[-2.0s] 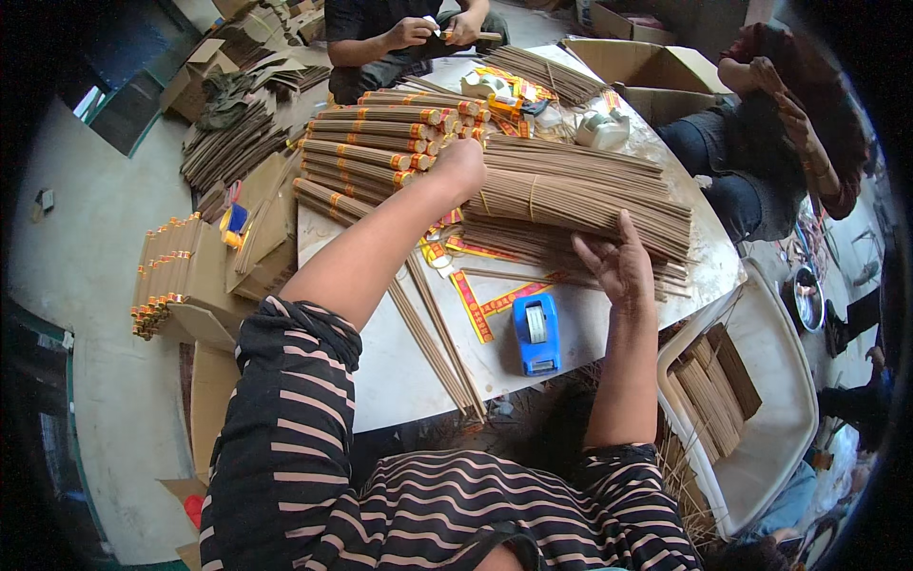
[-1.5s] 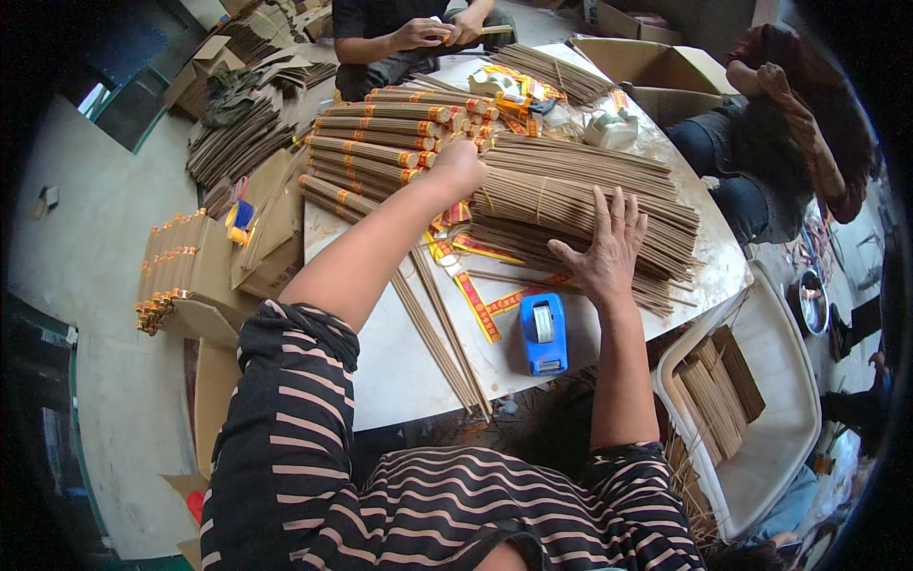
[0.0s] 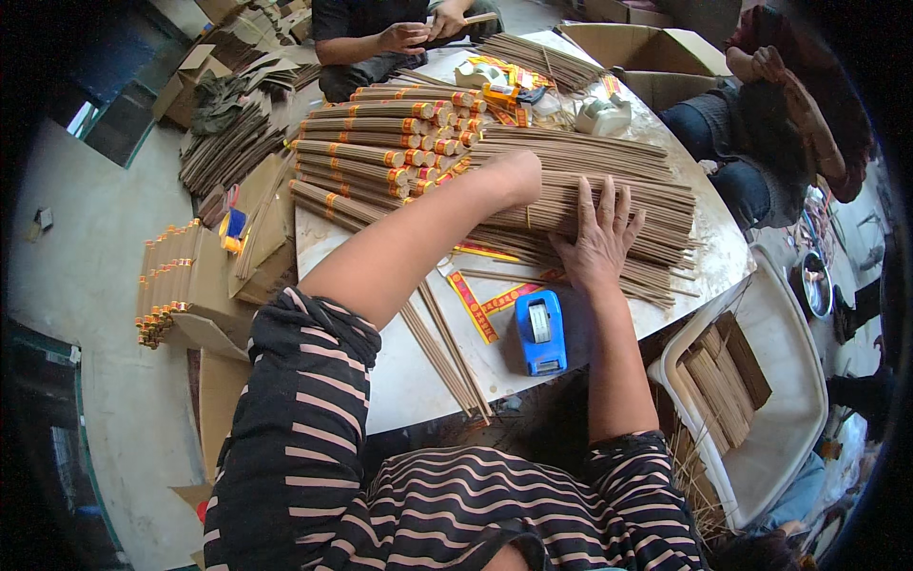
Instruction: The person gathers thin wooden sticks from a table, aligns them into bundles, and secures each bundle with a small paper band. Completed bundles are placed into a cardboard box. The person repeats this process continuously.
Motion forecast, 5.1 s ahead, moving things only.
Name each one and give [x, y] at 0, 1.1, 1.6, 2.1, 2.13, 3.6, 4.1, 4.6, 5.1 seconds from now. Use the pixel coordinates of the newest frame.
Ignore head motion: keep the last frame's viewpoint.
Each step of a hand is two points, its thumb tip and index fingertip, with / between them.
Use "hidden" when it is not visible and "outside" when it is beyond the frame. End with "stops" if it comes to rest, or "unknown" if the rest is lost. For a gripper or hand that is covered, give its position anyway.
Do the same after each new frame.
large bunch of wooden sticks: [582, 206] [564, 194] [565, 192] [565, 189] [565, 189] [568, 195] [570, 212] [573, 202] [574, 202]
left hand: [527, 189]/[523, 186] [453, 179]/[447, 184] [456, 196]/[451, 200] [455, 204]/[447, 201] [454, 199]/[447, 196] [444, 175]/[448, 177] [520, 279]/[552, 214] [519, 258]/[543, 202] unknown
right hand: [554, 240]/[584, 180] [553, 230]/[576, 179] [557, 232]/[578, 182] [565, 223]/[587, 182] [566, 223]/[587, 183] [556, 252]/[572, 196] [578, 280]/[586, 210] [592, 268]/[611, 201] [601, 280]/[605, 221]

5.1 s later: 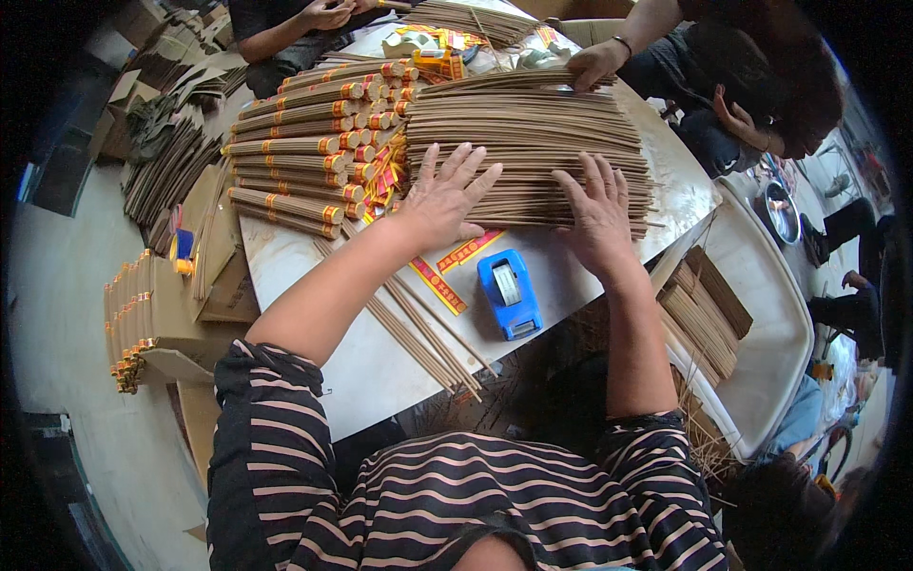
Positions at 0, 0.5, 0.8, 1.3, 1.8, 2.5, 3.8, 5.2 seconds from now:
handful of wooden sticks: hidden hidden hidden [536, 208] [526, 199] [538, 189] [275, 326] [294, 387]
right hand: [564, 230]/[560, 169] [543, 231]/[549, 187] [552, 229]/[550, 195] [553, 222]/[550, 202] [550, 212]/[545, 190] [558, 201]/[558, 180] [327, 365]/[321, 340] [367, 459]/[376, 442]

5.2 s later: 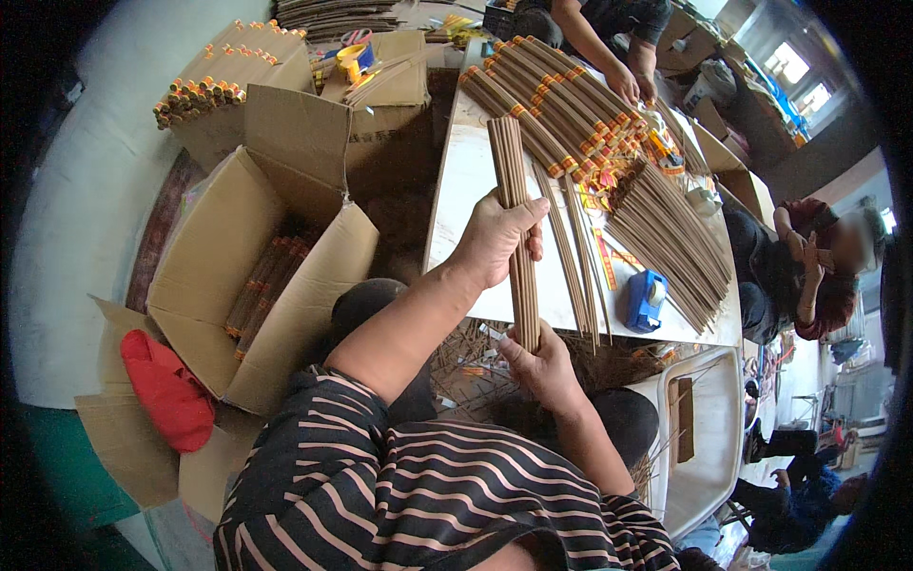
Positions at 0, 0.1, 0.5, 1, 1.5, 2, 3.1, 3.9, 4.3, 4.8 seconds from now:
handful of wooden sticks: [518, 236] [522, 260] [522, 258] [527, 267] [527, 265] [514, 264] [479, 229] [451, 223] [485, 230] [497, 234]
few thin wooden sticks: hidden hidden hidden hidden hidden hidden [564, 242] [574, 256] [579, 236] [518, 207]
left hand: [547, 203]/[535, 212] [537, 197]/[538, 208] [506, 182]/[540, 188] [499, 183]/[543, 189] [504, 187]/[544, 192] [532, 209]/[534, 219] [470, 160]/[465, 183] [423, 160]/[428, 176] [486, 174]/[482, 189] [504, 182]/[516, 189]
right hand: [502, 343]/[507, 335] [507, 346]/[505, 344] [533, 327]/[504, 332] [552, 323]/[514, 324] [526, 336]/[508, 326] [495, 344]/[499, 331] [572, 291]/[596, 284] [593, 281]/[603, 286] [606, 280]/[610, 284] [547, 286]/[546, 292]

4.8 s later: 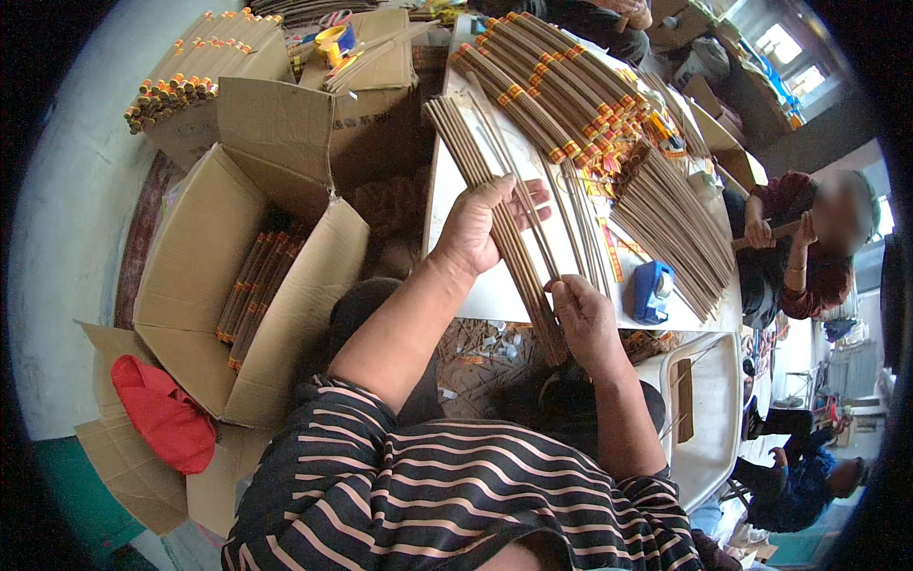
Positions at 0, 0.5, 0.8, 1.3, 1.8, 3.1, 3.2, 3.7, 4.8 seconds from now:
handful of wooden sticks: [502, 231] [515, 178] [555, 148] [562, 155] [526, 208] [509, 249] [506, 249] [505, 257] [498, 235]
left hand: [509, 175]/[522, 181] [545, 149]/[537, 153] [594, 166]/[583, 153] [600, 166]/[584, 155] [564, 167]/[550, 175] [515, 166]/[509, 175] [518, 170]/[512, 176] [507, 163]/[500, 173] [490, 152]/[492, 176]
right hand: [556, 287]/[554, 290] [556, 267]/[551, 259] [576, 269]/[566, 263] [571, 281]/[566, 275] [544, 303]/[528, 262] [504, 332]/[504, 330] [500, 328]/[503, 327] [508, 336]/[509, 339] [579, 277]/[594, 278]

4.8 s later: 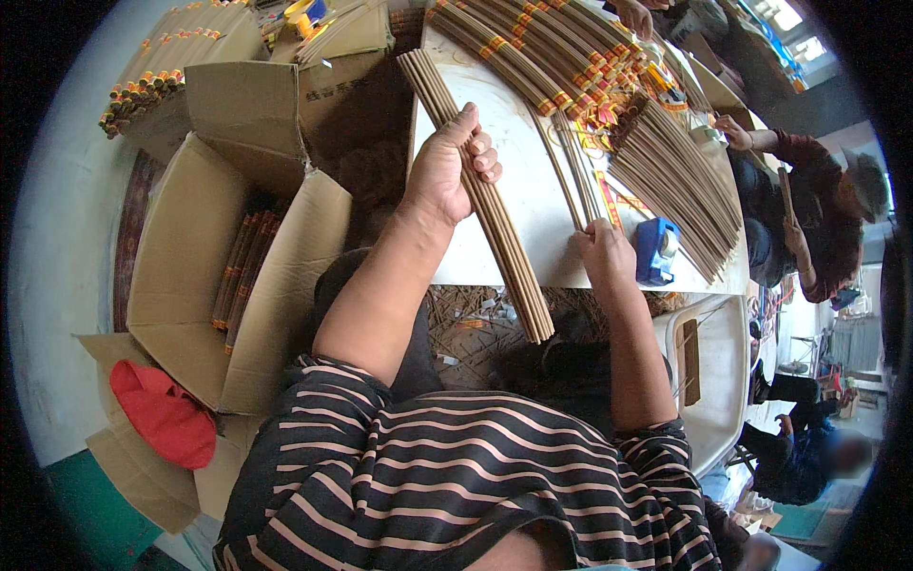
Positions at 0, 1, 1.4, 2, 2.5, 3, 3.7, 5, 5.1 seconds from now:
handful of wooden sticks: [482, 193] [489, 193] [489, 190] [565, 127] [500, 122] [470, 187] [420, 235] [460, 212] [454, 200]
single thin wooden stick: [565, 190] [527, 157] [498, 176] hidden hidden hidden hidden hidden hidden
left hand: [467, 104]/[472, 130] [476, 109]/[490, 121] [470, 106]/[482, 128] [598, 175]/[573, 130] [549, 119]/[529, 123] [464, 85]/[455, 120] [380, 106]/[382, 132] [469, 132]/[459, 162] [455, 127]/[449, 155]
right hand: [577, 235]/[593, 236] [555, 243]/[559, 243] [539, 248]/[543, 246] [481, 200]/[499, 167] [477, 211]/[485, 197] [466, 263]/[480, 254] [433, 309]/[440, 299] [455, 279]/[470, 274] [470, 262]/[492, 240]

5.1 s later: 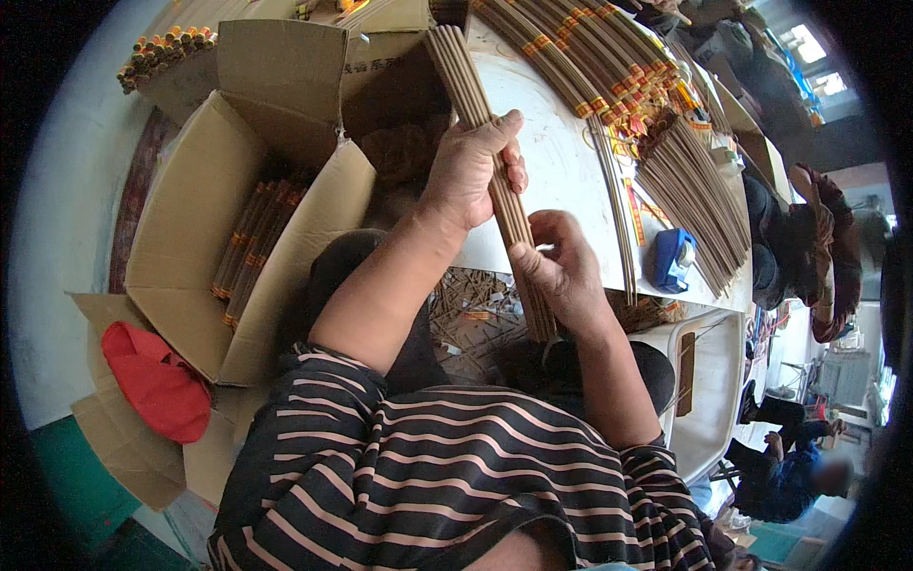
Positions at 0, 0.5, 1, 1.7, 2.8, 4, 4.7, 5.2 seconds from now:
handful of wooden sticks: [502, 186] [462, 159] [457, 151] [483, 173] [496, 185] [507, 182] stops
single thin wooden stick: hidden [533, 239] [604, 201] [578, 204] stops
left hand: [515, 115]/[503, 140] [438, 69]/[436, 102] [444, 70]/[431, 98] [490, 88]/[478, 108] [505, 95]/[491, 123] [515, 101]/[510, 128] [511, 98]/[509, 125] [524, 105]/[518, 129]
right hand: [511, 248]/[529, 230] [554, 277]/[566, 285] [621, 216]/[634, 212] [482, 249]/[494, 248] [490, 270]/[496, 262] [494, 270]/[503, 265] [496, 272]/[501, 266] [491, 261]/[499, 262]

